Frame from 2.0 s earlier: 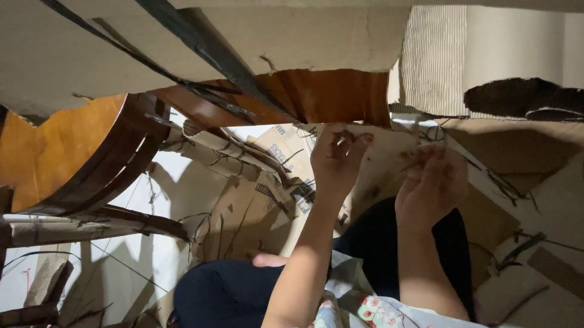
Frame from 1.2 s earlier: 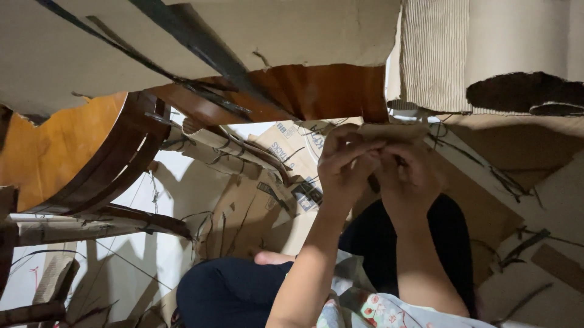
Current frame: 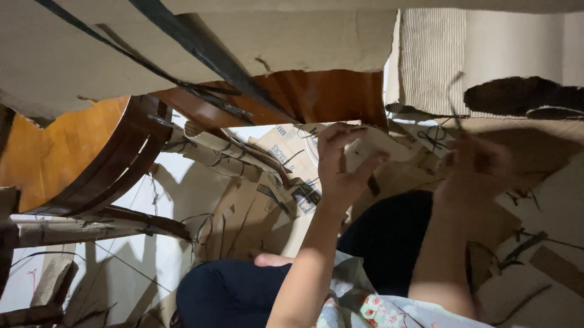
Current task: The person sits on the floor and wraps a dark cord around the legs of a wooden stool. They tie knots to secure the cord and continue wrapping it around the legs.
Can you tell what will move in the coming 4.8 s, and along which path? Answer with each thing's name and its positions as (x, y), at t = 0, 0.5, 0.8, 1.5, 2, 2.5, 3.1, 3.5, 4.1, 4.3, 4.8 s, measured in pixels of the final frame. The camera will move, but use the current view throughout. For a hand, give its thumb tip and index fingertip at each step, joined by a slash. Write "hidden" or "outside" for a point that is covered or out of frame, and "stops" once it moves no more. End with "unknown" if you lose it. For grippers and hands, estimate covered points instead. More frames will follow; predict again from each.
brown cardboard wrapping strip: (388, 159) (390, 151) (389, 151) (372, 143) (371, 141) (369, 142) (380, 155) (385, 162) (379, 160) stops
dark cord piece: (456, 123) (429, 112) (440, 115) (390, 142) (388, 145) (324, 147) (396, 150) (402, 148) (384, 147) (365, 150) (368, 154)
left hand: (385, 155)/(362, 133) (390, 139)/(348, 129) (384, 139)/(352, 129) (360, 134)/(340, 128) (355, 134)/(344, 132) (346, 165)/(365, 155) (388, 149)/(404, 141) (393, 150)/(400, 144) (380, 146)/(387, 143) (372, 147)/(374, 142) (373, 148)/(372, 143)
right hand: (464, 131)/(456, 142) (419, 146)/(425, 126) (423, 153)/(437, 135) (368, 141)/(393, 111) (358, 141)/(370, 120) (361, 145)/(373, 128) (393, 150)/(388, 124) (416, 148)/(412, 148) (395, 157)/(391, 142) (388, 138)/(383, 137) (393, 135)/(383, 129)

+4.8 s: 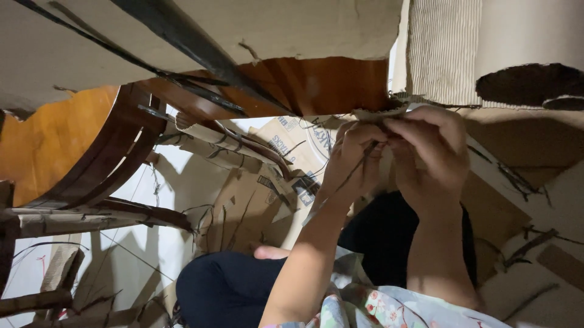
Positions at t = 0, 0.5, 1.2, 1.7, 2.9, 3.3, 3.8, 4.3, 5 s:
brown cardboard wrapping strip: (385, 157) (388, 156) (386, 158) (391, 157) (390, 159) (389, 159) (395, 149) (387, 137) (387, 137)
dark cord piece: (372, 149) (374, 146) (377, 143) (376, 141) (382, 139) (383, 139) (380, 136) (394, 128) (378, 142)
left hand: (378, 142)/(377, 137) (381, 140)/(381, 142) (377, 136)/(382, 139) (380, 134)/(389, 137) (377, 130)/(386, 128) (381, 127)/(394, 120) (381, 140)/(381, 124) (387, 149)/(374, 151) (369, 148)/(372, 154)
right hand: (401, 129)/(389, 122) (416, 143)/(409, 155) (412, 153)/(414, 141) (405, 126)/(392, 135) (398, 132)/(389, 134) (396, 132)/(387, 134) (393, 133)/(384, 133) (389, 141)/(381, 144) (391, 141)/(384, 141)

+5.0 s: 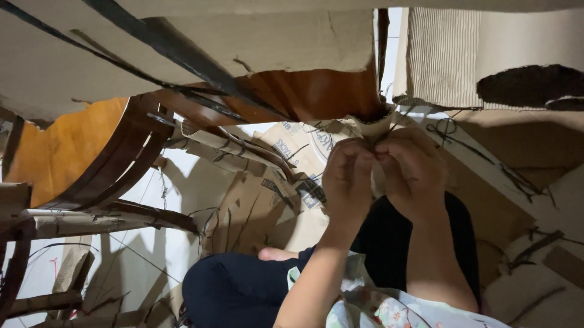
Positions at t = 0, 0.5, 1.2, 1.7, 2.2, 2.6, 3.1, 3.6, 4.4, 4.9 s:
dark cord piece: (372, 146) (370, 146) (374, 142) (369, 153) (363, 147) (369, 137) (376, 135) (386, 140) (384, 140) (389, 142)
left hand: (364, 152)/(368, 157) (366, 154)/(363, 150) (374, 166)/(356, 152) (342, 166)/(338, 175) (338, 128)/(337, 131) (323, 129)/(320, 133) (367, 141)/(362, 142) (378, 140)/(380, 138) (371, 143)/(376, 143) (376, 166)/(383, 136)
right hand: (385, 145)/(378, 144) (379, 144)/(372, 146) (385, 139)/(375, 142) (390, 137)/(388, 144) (368, 143)/(373, 166) (434, 121)/(427, 127) (431, 128)/(424, 134) (406, 155)/(395, 158) (394, 137)/(394, 139) (390, 137)/(387, 139)

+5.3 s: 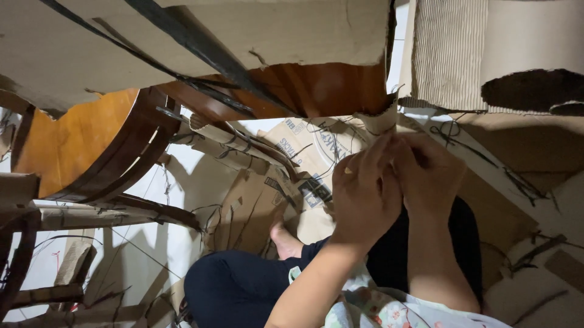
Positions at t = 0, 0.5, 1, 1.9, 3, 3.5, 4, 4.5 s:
dark cord piece: (394, 137) (386, 137) (383, 138) (382, 139) hidden hidden hidden hidden
left hand: (387, 165)/(388, 132) (377, 147)/(359, 120) (376, 151)/(358, 124) (357, 141)/(344, 134) (331, 220)/(331, 214) (320, 218)/(321, 212) (293, 232)/(289, 224) (309, 225)/(305, 220)
right hand: (395, 137)/(390, 138) (393, 136)/(387, 139) (389, 137)/(386, 141) (416, 145)/(408, 142) (360, 214)/(366, 211) (344, 213)/(343, 205) (331, 204)/(331, 196) (326, 183)/(328, 180)

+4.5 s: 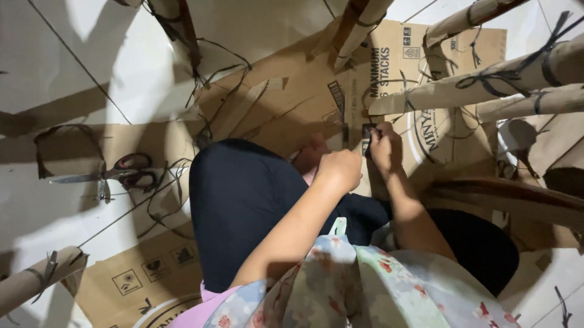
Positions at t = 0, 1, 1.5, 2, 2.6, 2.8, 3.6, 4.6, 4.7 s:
dark cord piece: (372, 132) (506, 225) outside (539, 195) (477, 175) (466, 184) (498, 211) (501, 188) (499, 172)
left hand: (360, 177)/(352, 164) (439, 192)/(433, 198) (479, 203)/(473, 207) (532, 170)/(573, 151) (478, 173)/(476, 173) (471, 191)/(471, 193) (504, 211)/(520, 214) (522, 191)/(532, 176) (500, 178)/(487, 167)
right hand: (374, 129)/(378, 128) (489, 220)/(479, 218) outside (571, 183)/(573, 186) (521, 187)/(503, 198) (498, 192)/(491, 212) (519, 220)/(498, 215) (491, 200)/(484, 191) (492, 200)/(484, 192)

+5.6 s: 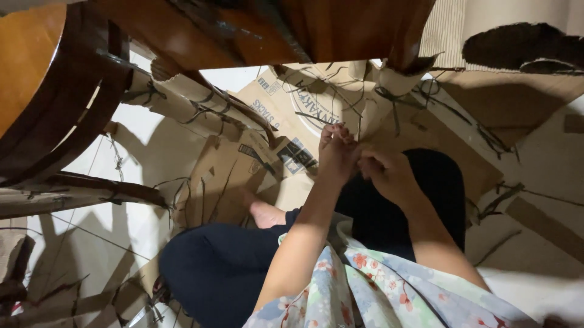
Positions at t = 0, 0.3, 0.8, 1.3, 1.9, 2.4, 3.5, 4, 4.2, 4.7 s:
dark cord piece: (336, 128) (346, 129) (378, 141) (380, 139) (361, 131) stops
left hand: (340, 128)/(338, 130) (319, 114)/(316, 117) (357, 138)/(354, 139) (356, 137)/(356, 135) (363, 136)/(366, 136) (364, 132)/(364, 133) (362, 139)/(338, 109) (364, 145)/(346, 122) (359, 140)/(346, 128) (346, 133)/(332, 136)
right hand: (364, 157)/(360, 161) (390, 143)/(388, 142) (385, 140)/(387, 150) (384, 141)/(384, 148) (371, 138)/(363, 130) (378, 137)/(370, 132) (375, 133)/(366, 137) (372, 136)/(366, 133) (374, 137)/(368, 137) (393, 130)/(397, 146)

